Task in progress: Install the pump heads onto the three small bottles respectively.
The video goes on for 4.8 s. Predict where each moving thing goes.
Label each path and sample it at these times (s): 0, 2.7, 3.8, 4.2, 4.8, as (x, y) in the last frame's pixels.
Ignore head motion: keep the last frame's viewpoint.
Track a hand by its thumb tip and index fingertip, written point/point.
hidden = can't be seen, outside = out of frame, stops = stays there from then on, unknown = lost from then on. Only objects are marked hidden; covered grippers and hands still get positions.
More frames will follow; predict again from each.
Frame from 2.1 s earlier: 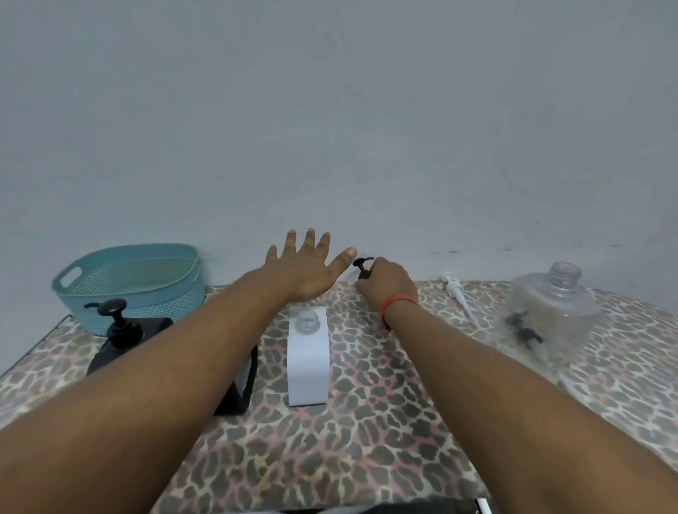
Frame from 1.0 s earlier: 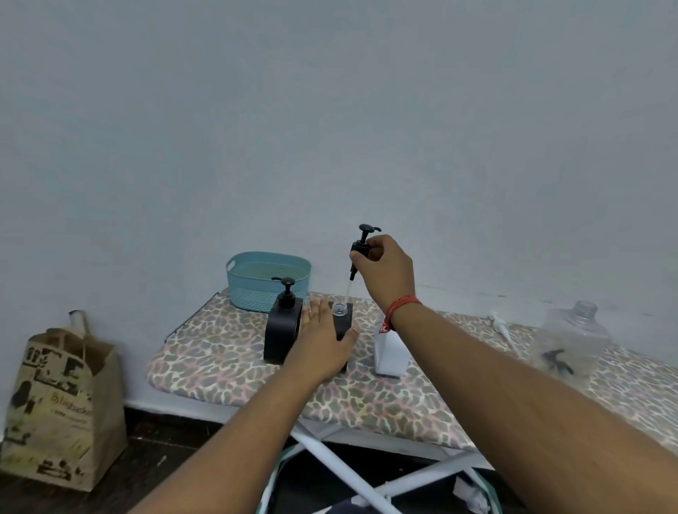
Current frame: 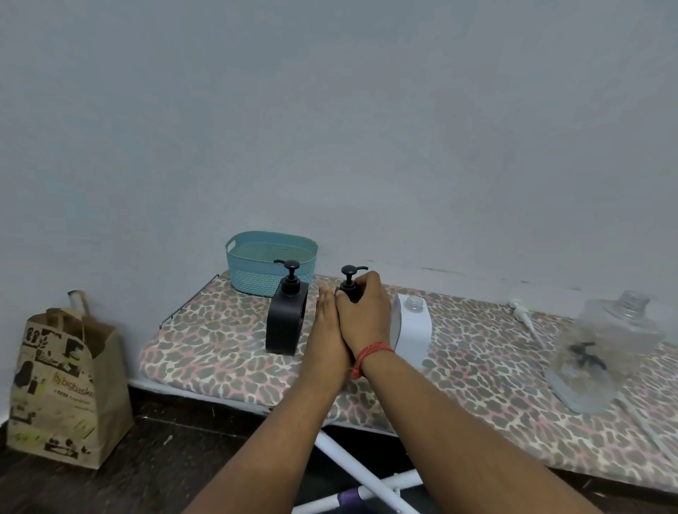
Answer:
left hand: (337, 290)/(337, 290) (342, 300)/(329, 286) (332, 291)/(342, 300) (356, 324)/(325, 283) (492, 319)/(452, 261)
right hand: (341, 292)/(351, 286) (342, 290)/(363, 275) (344, 293)/(357, 284) (348, 287)/(370, 269) (497, 293)/(512, 274)

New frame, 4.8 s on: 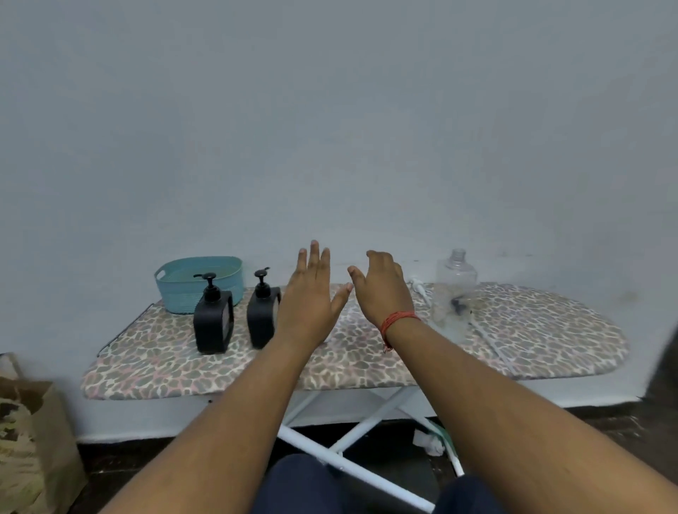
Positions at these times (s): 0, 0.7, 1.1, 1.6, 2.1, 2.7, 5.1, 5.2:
white pump head: (420, 289) hidden hidden (381, 236) (348, 223) (330, 239) (316, 280) (316, 280)
left hand: (348, 282)/(321, 248) (394, 310)/(375, 287) (392, 313)/(375, 290) (397, 315)/(376, 280) (337, 303)/(307, 278) (338, 295)/(299, 274) (329, 304)/(296, 268) (331, 307)/(294, 267)
right hand: (354, 264)/(369, 250) (401, 293)/(412, 282) (400, 286)/(402, 277) (381, 242)/(376, 236) (341, 228)/(350, 209) (324, 247)/(329, 228) (305, 286)/(313, 274) (306, 289)/(310, 279)

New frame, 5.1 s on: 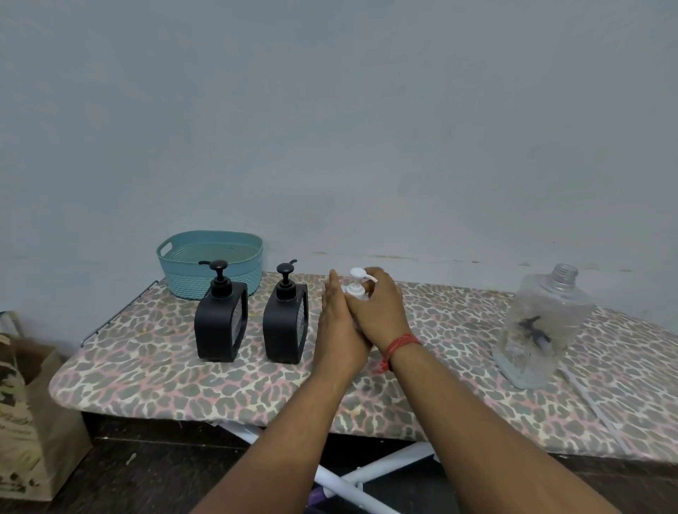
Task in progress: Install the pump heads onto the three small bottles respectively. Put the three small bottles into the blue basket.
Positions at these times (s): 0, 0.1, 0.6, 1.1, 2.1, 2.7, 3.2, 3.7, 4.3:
left hand: (370, 315)/(332, 265) (372, 319)/(330, 264) (372, 322)/(330, 266) (370, 316)/(324, 268) (514, 364)/(486, 285) (545, 342)/(486, 290) (509, 332)/(463, 286) (422, 256)/(376, 191) (181, 283)/(184, 284)
right hand: (341, 290)/(353, 274) (343, 294)/(348, 279) (347, 293)/(349, 288) (343, 291)/(359, 293) (562, 360)/(579, 319) (587, 345)/(592, 343) (610, 312)/(620, 307) (483, 234)/(494, 221) (211, 314)/(237, 288)

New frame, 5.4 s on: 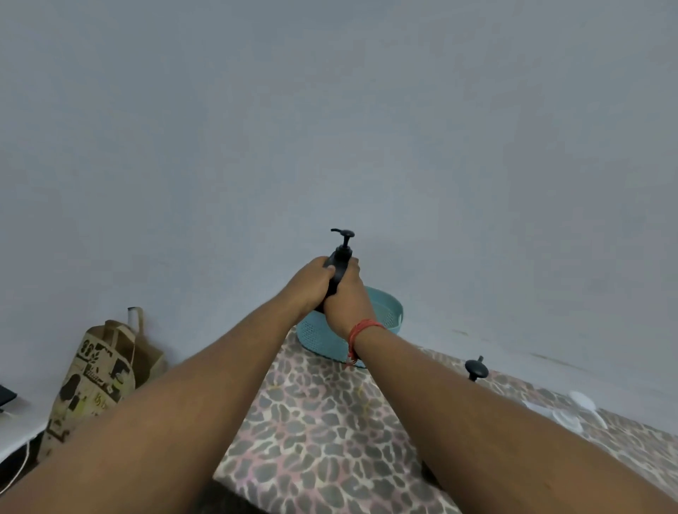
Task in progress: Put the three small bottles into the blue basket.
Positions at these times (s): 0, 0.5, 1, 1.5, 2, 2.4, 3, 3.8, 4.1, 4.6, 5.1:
small black bottle with pump: (335, 276) (320, 294) stops
small black bottle: (454, 426) (454, 426) (454, 426) (454, 426) (450, 428) (446, 366) (364, 284) (347, 299) stops
short black pump head: (476, 371) (476, 371) (476, 371) (471, 375) (467, 378) (459, 333) (374, 262) (353, 279) stops
small white bottle: (547, 416) (547, 416) (547, 416) (547, 416) (547, 416) (547, 416) (547, 416) (547, 416) (547, 416) (547, 416) (554, 451)
left hand: (332, 269)/(344, 267) (313, 291)/(320, 285) (321, 282)/(302, 267) (429, 317)/(386, 304) (468, 405)/(455, 393) (445, 362)/(461, 362) (365, 282)/(360, 271) (348, 316)/(351, 292) (379, 345)/(365, 307) (551, 443)/(493, 368) (588, 454)/(552, 414)
right hand: (330, 294)/(337, 262) (325, 300)/(334, 287) (339, 311)/(336, 284) (485, 332)/(489, 301) (492, 440)/(488, 409) (459, 390)/(463, 346) (368, 298)/(371, 284) (363, 315)/(366, 284) (408, 378)/(402, 322) (658, 503)/(647, 455) (590, 481)/(577, 439)

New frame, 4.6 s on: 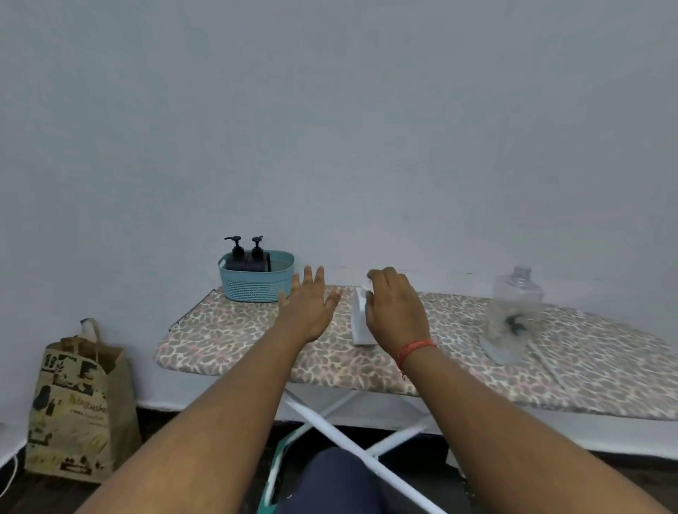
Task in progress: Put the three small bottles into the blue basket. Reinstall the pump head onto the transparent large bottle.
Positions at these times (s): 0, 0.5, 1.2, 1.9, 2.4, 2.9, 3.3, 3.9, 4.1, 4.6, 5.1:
small white bottle: (361, 318) (370, 306) (290, 233) (280, 262) stops
white pump head: (370, 283) (370, 283) (287, 210) (275, 247) stops
large transparent bottle: (513, 317) (513, 317) (513, 317) (513, 317) (513, 317) (513, 317) (513, 317) (516, 318) (509, 318) (416, 300) (395, 307)
black pump head with long tube: (516, 324) (516, 324) (516, 324) (516, 324) (516, 324) (516, 324) (516, 324) (512, 325) (510, 325) (510, 234) (496, 175)
left hand: (339, 289)/(319, 266) (371, 296)/(365, 287) (289, 226)/(285, 214) (276, 261)/(270, 248) (288, 274)/(274, 254) (356, 307)/(338, 273) (480, 308)/(447, 273) (533, 325)/(492, 287) (525, 321)/(490, 289) (425, 303)/(404, 275) (401, 310)/(382, 279)
right hand: (373, 295)/(370, 279) (374, 308)/(374, 294) (280, 237)/(270, 231) (280, 266)/(277, 263) (292, 276)/(302, 254) (379, 324)/(390, 285) (551, 342)/(560, 331) (515, 330)/(517, 327) (506, 322)/(506, 326) (499, 235)/(503, 231) (493, 175)/(493, 171)

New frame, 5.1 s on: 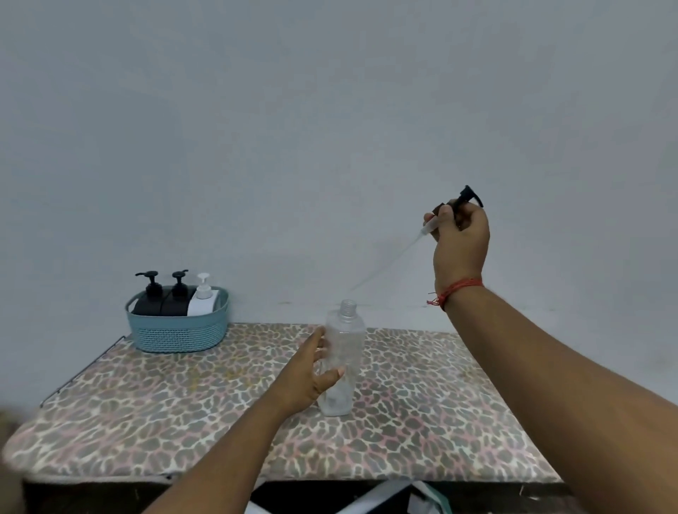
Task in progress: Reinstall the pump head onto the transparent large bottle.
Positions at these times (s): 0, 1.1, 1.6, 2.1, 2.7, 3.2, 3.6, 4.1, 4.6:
black pump head with long tube: (450, 210) (353, 288) (348, 295) (355, 284) (347, 296) stops
left hand: (348, 368)/(327, 326) (346, 366)/(323, 325) (361, 330)/(352, 304) (365, 332)/(351, 307) (357, 333)/(346, 306) (356, 334)/(345, 306) (355, 336)/(345, 307) (352, 336)/(345, 305) (353, 336)/(345, 311)
right hand: (447, 211)/(447, 206) (346, 296)/(345, 290) (343, 306)/(347, 292) (350, 287)/(358, 285) (335, 305)/(351, 295) (336, 309)/(352, 296) (333, 313)/(357, 282) (333, 312)/(361, 293) (333, 310)/(348, 301)

